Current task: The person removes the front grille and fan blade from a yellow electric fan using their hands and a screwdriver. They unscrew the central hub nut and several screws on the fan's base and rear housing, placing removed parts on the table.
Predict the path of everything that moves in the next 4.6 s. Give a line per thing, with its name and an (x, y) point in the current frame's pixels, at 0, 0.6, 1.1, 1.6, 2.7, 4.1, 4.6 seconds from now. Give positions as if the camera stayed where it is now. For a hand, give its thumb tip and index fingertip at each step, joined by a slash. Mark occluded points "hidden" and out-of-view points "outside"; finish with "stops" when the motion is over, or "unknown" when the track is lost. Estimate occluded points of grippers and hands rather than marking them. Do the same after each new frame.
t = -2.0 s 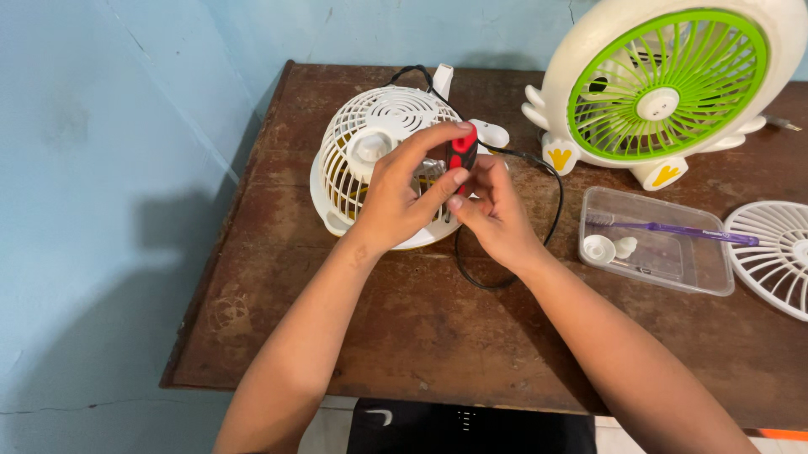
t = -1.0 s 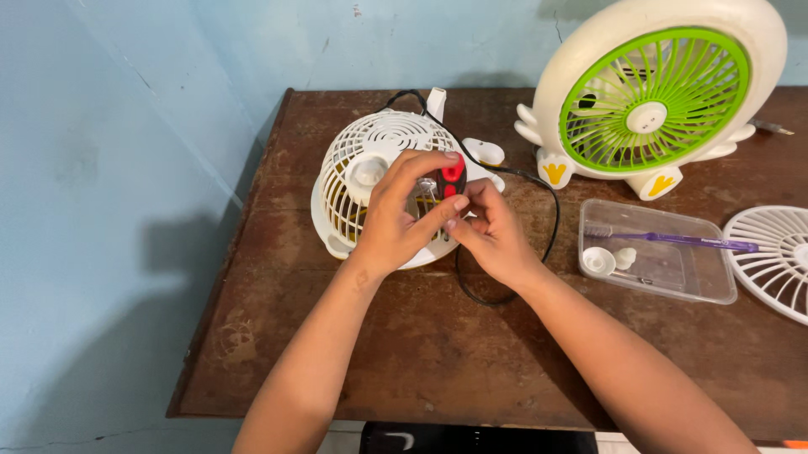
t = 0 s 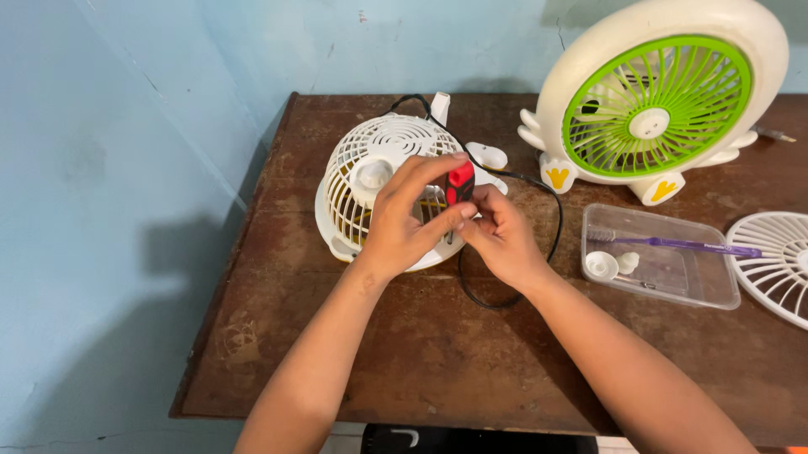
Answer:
left hand: (466, 211)/(460, 161) (435, 193)/(455, 161) (445, 194)/(456, 162) (450, 197)/(457, 162) (469, 210)/(453, 155) (466, 196)/(479, 165) (463, 201)/(470, 163)

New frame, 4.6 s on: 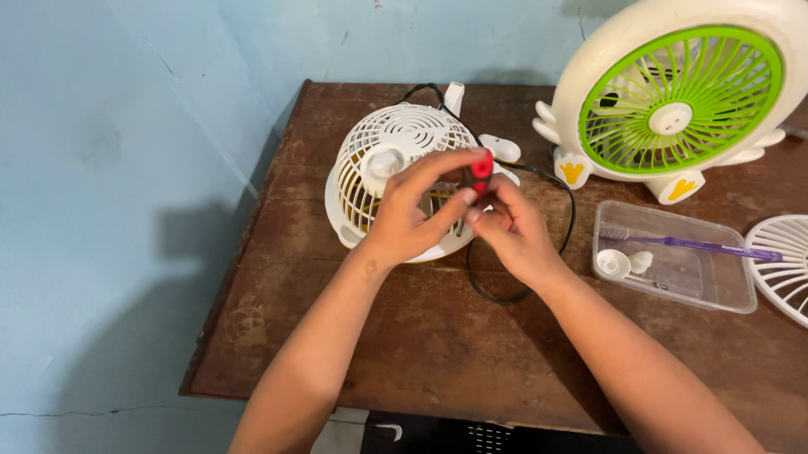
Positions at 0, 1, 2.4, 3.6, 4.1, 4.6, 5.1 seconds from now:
left hand: (471, 193)/(479, 154) (466, 191)/(479, 156) (458, 193)/(442, 126) (458, 180)/(471, 148) (460, 186)/(471, 151) (461, 189)/(470, 149) (469, 184)/(473, 150)
right hand: (471, 214)/(470, 194) (472, 210)/(460, 203) (490, 174)/(499, 136) (470, 207)/(460, 196) stops

